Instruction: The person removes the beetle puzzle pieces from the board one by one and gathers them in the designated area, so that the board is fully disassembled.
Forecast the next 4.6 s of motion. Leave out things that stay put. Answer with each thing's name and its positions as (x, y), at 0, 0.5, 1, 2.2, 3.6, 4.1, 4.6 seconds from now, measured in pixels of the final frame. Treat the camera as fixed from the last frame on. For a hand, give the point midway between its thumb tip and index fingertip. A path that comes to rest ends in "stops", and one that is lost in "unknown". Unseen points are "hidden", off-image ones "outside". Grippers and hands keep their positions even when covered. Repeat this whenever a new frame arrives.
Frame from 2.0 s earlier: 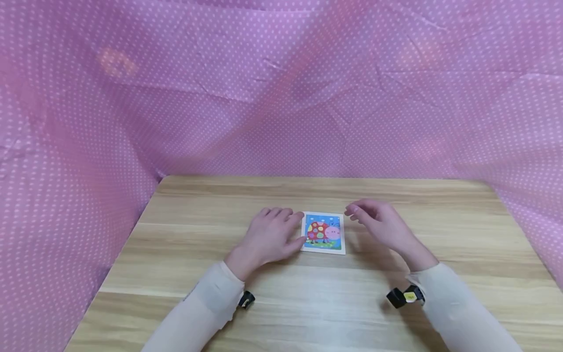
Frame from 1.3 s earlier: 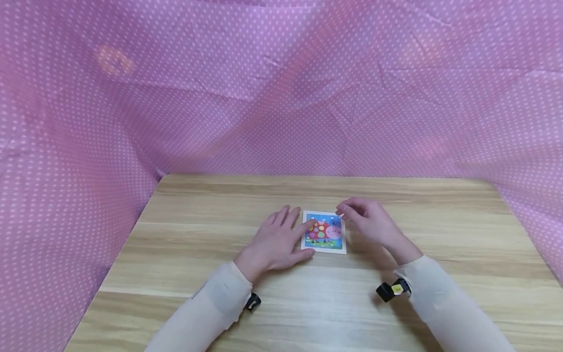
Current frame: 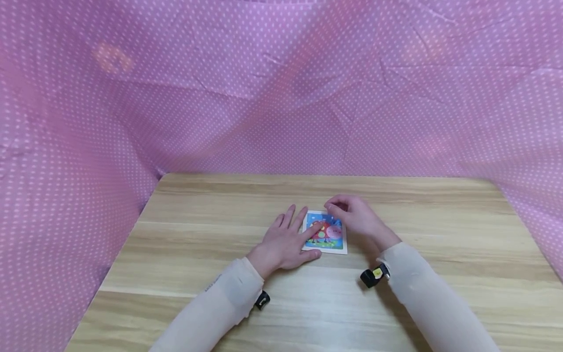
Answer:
right hand: (322, 208) (318, 209) (311, 211) (306, 214) stops

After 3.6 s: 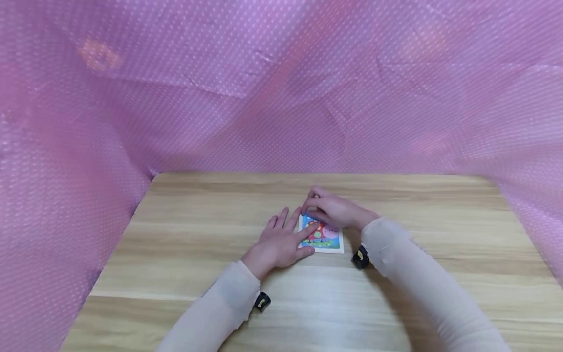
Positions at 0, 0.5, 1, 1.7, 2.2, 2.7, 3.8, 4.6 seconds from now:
blue corner puzzle piece with yellow tab: (307, 218) (307, 218) (308, 217) (309, 217) (313, 211) (329, 209) (348, 205) (350, 207)
right hand: (302, 214) (302, 214) (302, 213) (302, 212) (307, 205) (322, 203) (341, 198) (344, 200)

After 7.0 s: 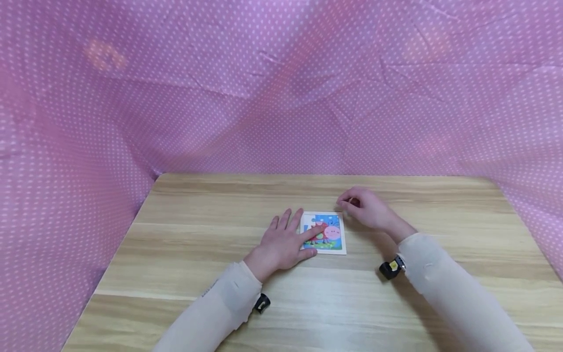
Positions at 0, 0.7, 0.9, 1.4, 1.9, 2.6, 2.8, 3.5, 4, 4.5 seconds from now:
right hand: (335, 204) (321, 207) (320, 207) (320, 207) (316, 210) (311, 218) stops

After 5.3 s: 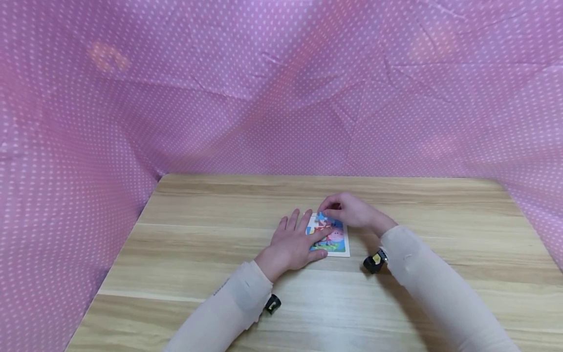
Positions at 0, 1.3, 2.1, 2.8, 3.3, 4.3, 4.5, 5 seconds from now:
blue edge puzzle piece with red patch: (322, 218) (356, 209) (376, 209) (374, 208) (375, 209) hidden hidden (379, 208)
right hand: (317, 213) (353, 204) (371, 203) (369, 203) (369, 204) (352, 208) (342, 217) (333, 222)

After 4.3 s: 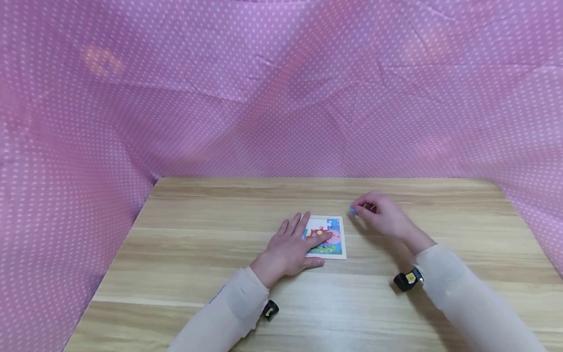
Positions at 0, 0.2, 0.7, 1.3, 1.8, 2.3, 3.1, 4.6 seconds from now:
right hand: (349, 209) (338, 218) (329, 223) (326, 225) (326, 225) (325, 225) (325, 225) (330, 218)

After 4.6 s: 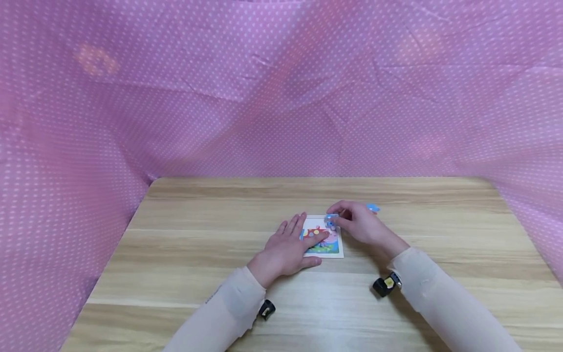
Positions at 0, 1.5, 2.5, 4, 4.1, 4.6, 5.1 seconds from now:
blue corner puzzle piece with pink tab: (331, 221) (362, 217) (383, 209) (387, 209) (387, 209) (387, 208) hidden
right hand: (326, 217) (359, 212) (379, 204) (381, 205) (380, 205) (381, 202) (374, 203)

